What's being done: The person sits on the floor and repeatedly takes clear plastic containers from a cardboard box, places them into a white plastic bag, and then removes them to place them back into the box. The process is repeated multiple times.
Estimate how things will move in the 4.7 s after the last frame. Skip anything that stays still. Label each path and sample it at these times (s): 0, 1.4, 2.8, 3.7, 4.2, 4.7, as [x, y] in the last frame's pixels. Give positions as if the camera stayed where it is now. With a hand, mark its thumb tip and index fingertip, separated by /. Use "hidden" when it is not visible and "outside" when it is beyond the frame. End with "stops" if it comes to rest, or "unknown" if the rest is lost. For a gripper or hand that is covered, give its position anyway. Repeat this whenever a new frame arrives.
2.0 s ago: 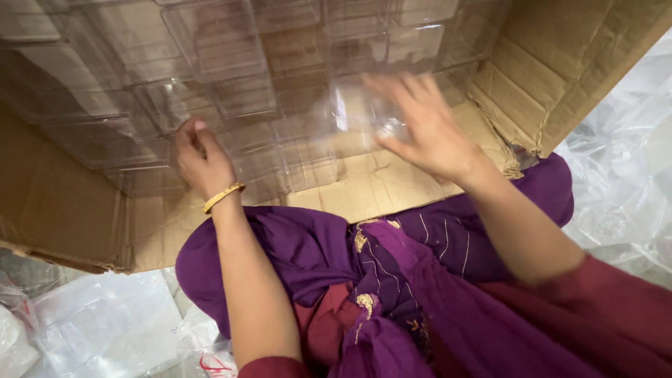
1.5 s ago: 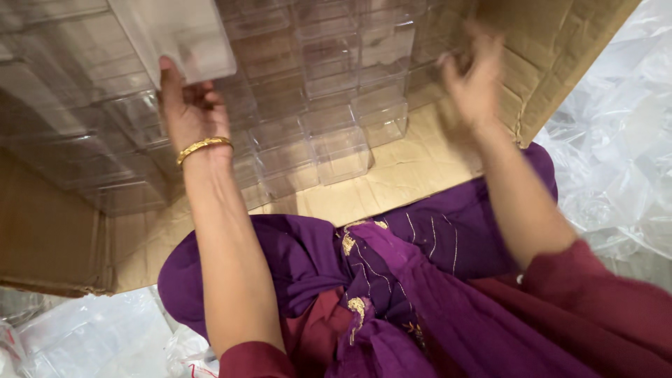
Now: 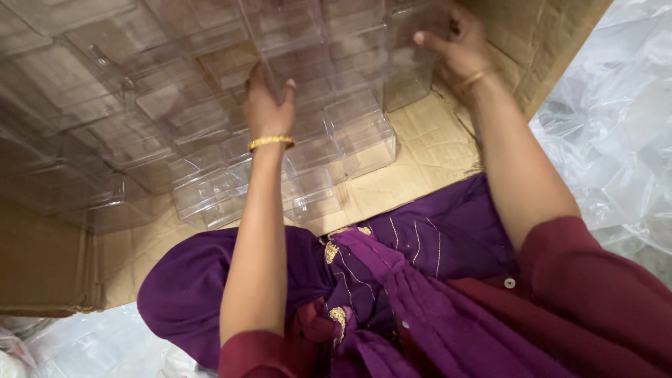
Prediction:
clear plastic container: hidden [359, 248] [359, 248] [359, 248] [359, 248] [400, 213]
row of clear plastic containers: [352, 63] [327, 189] stops
clear plastic container: hidden hidden [414, 116] [457, 117] [425, 136] [426, 144]
clear plastic container: hidden hidden hidden hidden [376, 122] [356, 149]
left hand: [293, 80]/[259, 59] [282, 197]/[254, 165] [408, 131]/[398, 85] unknown
right hand: [418, 41]/[428, 13] [384, 258]/[374, 203] [465, 103]/[475, 65] [476, 124]/[465, 69] [448, 146]/[437, 105] [425, 236]/[421, 167]

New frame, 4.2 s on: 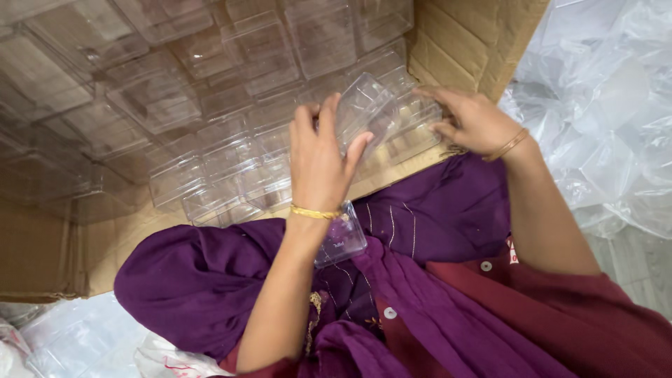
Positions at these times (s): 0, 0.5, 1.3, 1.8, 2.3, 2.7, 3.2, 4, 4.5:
clear plastic container: [340, 235] [379, 200] [356, 184] [356, 182] [356, 182] [356, 182] [356, 182] [366, 236] [304, 276]
clear plastic container: [410, 124] [403, 130] [411, 150] [415, 157] [415, 157] [415, 157] [415, 157] hidden hidden
clear plastic container: [357, 110] [337, 138] [337, 138] [337, 138] hidden hidden hidden hidden hidden
clear plastic container: [382, 21] [382, 21] [382, 21] [382, 16] [380, 86] [379, 123] [448, 143] [330, 181] [325, 196]
pair of clear plastic containers: [294, 47] [294, 47] [294, 47] [296, 45] [269, 150] [236, 205] [243, 212] stops
left hand: [376, 137]/[340, 90] [372, 219]/[350, 174] [355, 197]/[326, 176] [264, 66]/[221, 40] [239, 187]/[192, 145] [232, 234]/[206, 201] [254, 224]/[232, 191] [350, 258]/[342, 227] [305, 278]/[278, 248]
right hand: [432, 133]/[420, 91] [403, 222]/[398, 153] [417, 172]/[439, 106] [391, 21]/outside [379, 117]/[407, 20] [373, 156]/[406, 88] [454, 177]/[497, 116] [357, 195]/[353, 138] [365, 272]/[351, 190]

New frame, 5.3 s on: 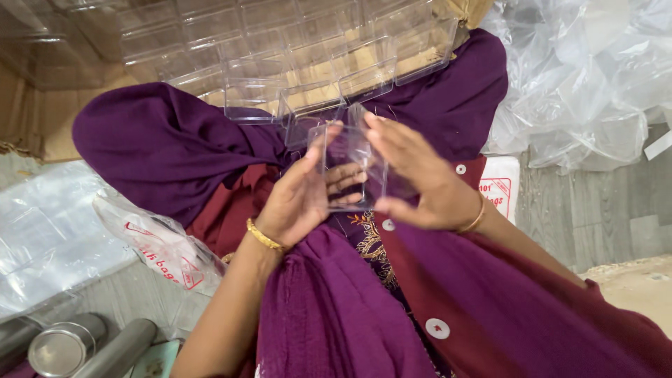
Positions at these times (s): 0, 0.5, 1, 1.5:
clear plastic container: [349, 168] [330, 158] [341, 167] [336, 162]
clear plastic lid: [373, 158] [382, 135] [374, 165] [365, 159]
left hand: [311, 150]/[341, 132] [296, 135]/[327, 117] [314, 148]/[336, 126] [333, 130]/[285, 70]
right hand: [385, 197]/[380, 133] [370, 200]/[377, 74] [366, 225]/[365, 106] [354, 218]/[368, 97]

